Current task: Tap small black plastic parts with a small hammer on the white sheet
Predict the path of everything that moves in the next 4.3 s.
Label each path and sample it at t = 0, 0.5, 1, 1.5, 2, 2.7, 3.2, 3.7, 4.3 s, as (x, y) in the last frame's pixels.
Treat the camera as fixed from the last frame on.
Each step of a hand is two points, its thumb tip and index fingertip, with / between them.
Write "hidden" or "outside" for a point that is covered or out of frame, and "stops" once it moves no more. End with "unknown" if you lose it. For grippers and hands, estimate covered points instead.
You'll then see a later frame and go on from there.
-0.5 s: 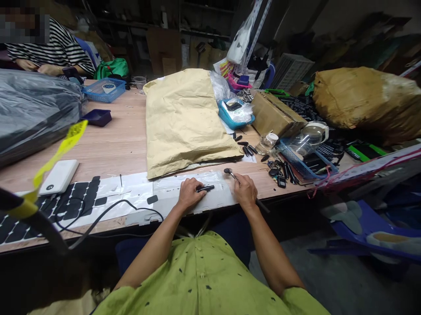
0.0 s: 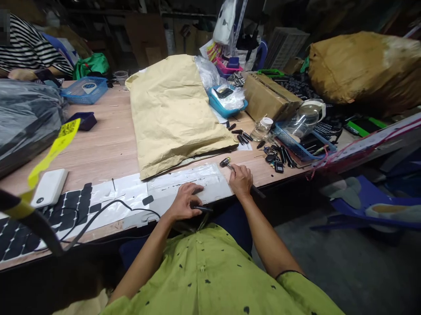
small hammer: (237, 172) (237, 172) (237, 173) (235, 173) (235, 175) (235, 174) (217, 184) (212, 186) (238, 173)
small black plastic part: (202, 208) (199, 218) hidden hidden hidden hidden hidden hidden hidden
small black plastic part: hidden hidden hidden hidden (192, 157) (198, 181) (198, 181) (197, 181) (202, 181)
left hand: (199, 212)/(202, 208) (194, 219)/(201, 218) (202, 201)/(202, 198) (183, 157)/(186, 153) (189, 163)/(192, 159) (197, 184)/(197, 181) (198, 183)/(199, 181) (200, 183)/(199, 183) (199, 179)/(201, 182)
right hand: (233, 172)/(230, 166) (234, 172)/(230, 166) (233, 172)/(229, 166) (233, 173)/(228, 167) (231, 174)/(227, 168) (232, 173)/(227, 167) (215, 185)/(207, 180) (210, 187)/(201, 182) (234, 172)/(230, 167)

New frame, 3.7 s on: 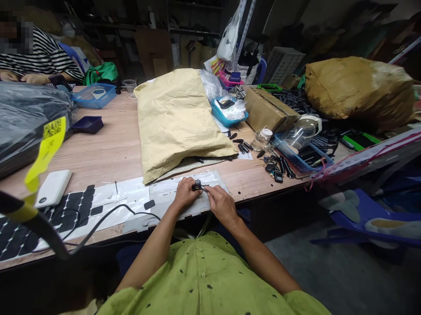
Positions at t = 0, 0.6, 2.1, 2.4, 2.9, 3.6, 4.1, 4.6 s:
small hammer: (212, 193) (237, 181) (234, 182) (234, 182) (234, 181) (222, 192) (217, 194) (231, 181)
small black plastic part: hidden hidden hidden (194, 164) (198, 190) (199, 188) stops
left hand: (200, 190)/(199, 189) (200, 186)/(201, 188) (192, 162)/(197, 158) (191, 165)/(194, 164) (198, 192)/(199, 189) stops
right hand: (210, 193)/(201, 188) (234, 180)/(230, 174) (230, 180)/(227, 174) (230, 180)/(227, 174) (230, 179)/(227, 174) (220, 190)/(213, 185) (215, 195)/(207, 188) (228, 181)/(223, 175)

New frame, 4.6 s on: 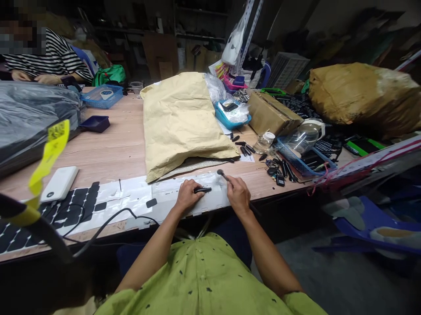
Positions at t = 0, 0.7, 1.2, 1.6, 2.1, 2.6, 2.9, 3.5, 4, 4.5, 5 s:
small hammer: (232, 184) (239, 183) (238, 184) (237, 184) (237, 184) (236, 184) (237, 184) (230, 188) (219, 196) (233, 186) (242, 183)
small black plastic part: (203, 190) (199, 212) hidden hidden hidden hidden hidden hidden hidden hidden hidden
small black plastic part: hidden hidden hidden hidden hidden (176, 168) (200, 188) (200, 189) (199, 189) (203, 189) (203, 195)
left hand: (202, 193)/(203, 190) (198, 218)/(201, 212) (194, 202)/(197, 194) (171, 163)/(174, 161) (172, 164)/(171, 158) (174, 170)/(175, 167) (199, 191)/(200, 188) (199, 192)/(199, 189) (200, 192)/(201, 189) (201, 192)/(202, 189) (201, 199)/(202, 195)
right hand: (230, 183)/(224, 177) (235, 182)/(231, 176) (234, 182)/(231, 176) (233, 183)/(230, 177) (233, 183)/(229, 177) (233, 183)/(230, 177) (233, 183)/(230, 177) (228, 187)/(221, 181) (217, 196)/(209, 189) (230, 185)/(224, 178) (239, 182)/(236, 176)

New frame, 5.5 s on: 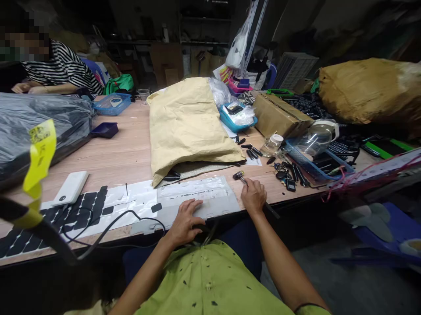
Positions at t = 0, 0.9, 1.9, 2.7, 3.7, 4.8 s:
small hammer: (250, 187) (248, 187) (230, 193) (219, 194) (248, 185) (247, 185)
small black plastic part: (172, 179) (176, 179) (204, 186) (206, 186) (198, 233) hidden
left hand: (198, 232)/(204, 226) (174, 182)/(175, 178) (201, 189)/(204, 186) (203, 189)/(206, 188) (193, 236)/(199, 231) (200, 185)/(204, 176)
right hand: (246, 185)/(242, 180) (243, 184)/(240, 179) (228, 191)/(221, 185) (217, 194)/(209, 188) (244, 184)/(241, 178) (243, 183)/(240, 178)

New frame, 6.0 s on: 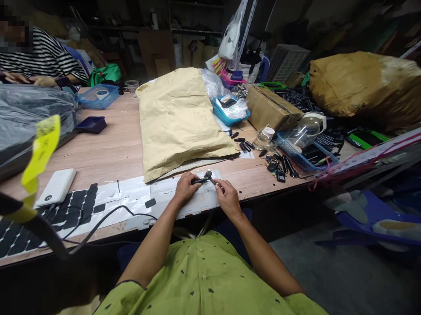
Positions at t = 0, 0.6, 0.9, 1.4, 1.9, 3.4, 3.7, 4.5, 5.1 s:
small hammer: (220, 187) (215, 187) (215, 186) (222, 184) (239, 180) (238, 181) (237, 181) (238, 180) (222, 185)
left hand: (198, 184)/(200, 181) (199, 184)/(200, 180) (200, 185)/(199, 173) (199, 185)/(199, 173) (199, 188)/(201, 185) (177, 157)/(174, 158) unknown
right hand: (218, 185)/(211, 180) (213, 186)/(205, 180) (212, 186)/(204, 180) (220, 182)/(213, 176) (235, 178)/(232, 172) (234, 180)/(231, 174) (234, 179)/(230, 173) (234, 178)/(230, 172) (220, 183)/(213, 177)

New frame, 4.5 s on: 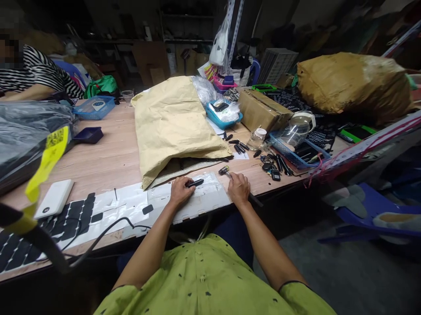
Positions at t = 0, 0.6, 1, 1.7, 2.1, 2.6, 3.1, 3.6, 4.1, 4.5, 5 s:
small hammer: (236, 181) (219, 187) (218, 188) (210, 190) (235, 179) (238, 180) (237, 180) (237, 181) (238, 181) (217, 188) (212, 189)
small black plastic part: (195, 183) (195, 183) (195, 183) (196, 182) (196, 183) (197, 211) hidden hidden hidden hidden hidden
small black plastic part: hidden hidden hidden hidden hidden hidden hidden (184, 172) (194, 183) stops
left hand: (193, 187)/(193, 182) (194, 186)/(195, 182) (194, 185)/(196, 182) (195, 185)/(197, 183) (196, 185)/(197, 184) (195, 214)/(197, 209) (189, 181)/(187, 183) (186, 173)/(184, 172) (193, 187)/(194, 184) stops
right hand: (231, 180)/(227, 174) (217, 186)/(210, 180) (215, 186)/(208, 181) (208, 190)/(199, 184) (232, 179)/(226, 173) (234, 179)/(231, 173) (234, 180)/(230, 174) (233, 180)/(229, 174) (234, 180)/(229, 173) (215, 187)/(208, 182) (211, 189)/(202, 184)

